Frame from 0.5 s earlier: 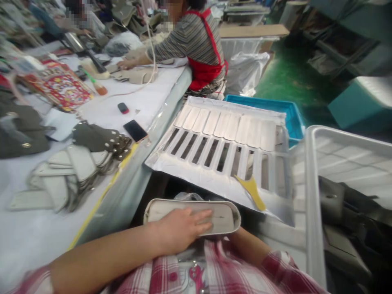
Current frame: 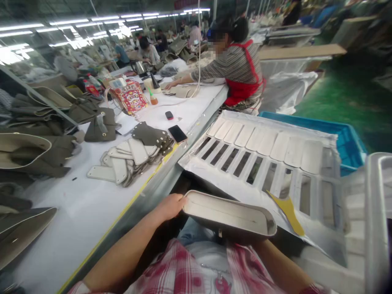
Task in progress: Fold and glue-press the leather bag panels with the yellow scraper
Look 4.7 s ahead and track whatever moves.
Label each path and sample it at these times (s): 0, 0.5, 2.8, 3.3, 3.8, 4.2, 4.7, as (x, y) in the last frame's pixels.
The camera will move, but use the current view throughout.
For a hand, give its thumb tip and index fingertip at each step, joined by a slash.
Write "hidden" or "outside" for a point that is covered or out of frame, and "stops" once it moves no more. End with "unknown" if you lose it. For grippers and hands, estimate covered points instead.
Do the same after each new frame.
olive leather bag with cream base panel: (228, 217) (219, 216) (228, 215) (228, 214) (226, 215) (227, 215) (215, 208)
left hand: (186, 197)/(181, 208) (188, 200)/(182, 209) (189, 195)/(181, 205) (188, 197)/(183, 203) (186, 195)/(184, 202) (191, 198)/(181, 203) (241, 246)/(247, 229)

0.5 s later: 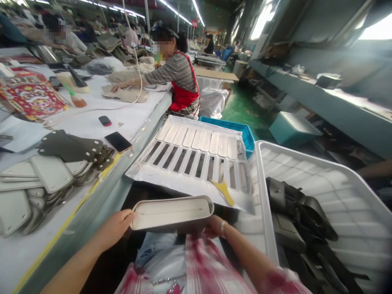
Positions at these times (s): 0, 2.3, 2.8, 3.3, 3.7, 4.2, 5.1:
olive leather bag with cream base panel: (173, 215) (178, 211) (179, 210) (177, 212) (178, 211) (167, 209) (170, 208)
left hand: (137, 212)/(132, 224) (137, 206)/(129, 220) (137, 208)/(131, 217) (133, 206)/(133, 215) (140, 207)/(129, 218) (190, 234)/(194, 217) (197, 234)/(198, 215)

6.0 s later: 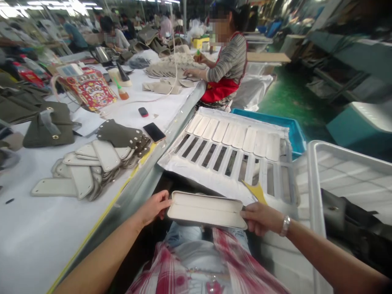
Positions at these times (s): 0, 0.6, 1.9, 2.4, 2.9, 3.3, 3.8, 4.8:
olive leather bag with cream base panel: (206, 211) (211, 216) (211, 222) (231, 226) (206, 214) (209, 214) (205, 211) (211, 210)
left hand: (172, 201)/(164, 203) (225, 204)/(230, 207) (222, 208)/(223, 209) unknown
right hand: (234, 213)/(246, 220) (237, 203)/(233, 204) (234, 207)/(234, 210) (238, 213)/(240, 214) (231, 205)/(227, 203) (218, 201)/(210, 201) (198, 196)/(190, 197) (243, 210)/(235, 200)

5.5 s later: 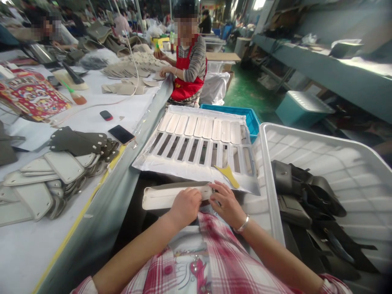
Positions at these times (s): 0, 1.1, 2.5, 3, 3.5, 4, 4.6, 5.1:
olive leather bag with cream base panel: (173, 198) (184, 194) (174, 192) (168, 191) (170, 191) (175, 195) stops
left hand: (200, 201)/(200, 204) (184, 200)/(183, 203) (163, 198)/(161, 202) (145, 199)/(143, 200) (140, 201)/(139, 206) (146, 203)/(146, 206) (202, 207)/(202, 182) (206, 203)/(203, 183)
right hand: (211, 200)/(211, 203) (202, 198)/(199, 208) (172, 196)/(168, 209) (162, 198)/(156, 210) (147, 199)/(138, 212) (199, 196)/(195, 208) (223, 203)/(226, 215) (232, 179)/(235, 175)

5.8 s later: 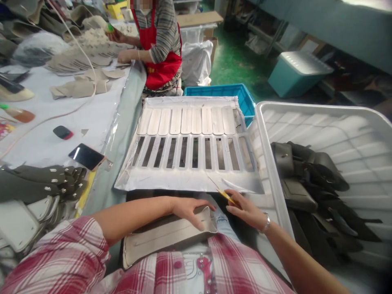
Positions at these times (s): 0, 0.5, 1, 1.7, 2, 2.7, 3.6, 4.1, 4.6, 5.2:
olive leather bag with cream base panel: (168, 235) (166, 227) (166, 226) (168, 229) (167, 228) hidden (170, 230) (171, 232) (177, 238) (174, 238)
yellow plastic scraper: (225, 196) (213, 208) (211, 204) (212, 207) (213, 210) (211, 210) (211, 200) (213, 197) (219, 206) (237, 211)
left hand: (202, 232)/(215, 210) (196, 203)/(209, 211) (191, 198)/(208, 212) (196, 198)/(202, 212) (197, 198)/(202, 214) unknown
right hand: (228, 206)/(225, 195) (206, 193)/(212, 203) (197, 192)/(207, 197) (196, 194)/(207, 200) (198, 195)/(208, 201) (197, 196)/(207, 201) (192, 196)/(201, 196) (194, 199)/(203, 197) (200, 206)/(208, 203) (231, 197)/(238, 211)

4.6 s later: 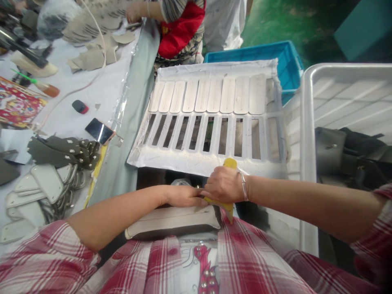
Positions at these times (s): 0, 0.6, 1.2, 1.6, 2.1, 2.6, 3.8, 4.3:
olive leather bag with cream base panel: (173, 220) (171, 219) (169, 221) (180, 222) (177, 223) (183, 223) (160, 219) (156, 218)
yellow plastic scraper: (225, 196) (248, 207) (245, 259) (258, 256) (264, 259) (250, 260) (223, 234) (220, 235)
left hand: (207, 203)/(210, 200) (207, 199)/(212, 198) (203, 203)/(210, 198) (207, 202)/(216, 200) (205, 206)/(216, 200) (208, 207)/(215, 195) (205, 226)/(214, 194) (194, 227)/(210, 199)
right hand: (202, 193)/(213, 191) (242, 189)/(248, 206) (245, 253)/(238, 245) (254, 260)/(241, 234) (259, 262)/(249, 240) (250, 273)/(234, 246) (214, 229)/(217, 230) (209, 229)/(213, 232)

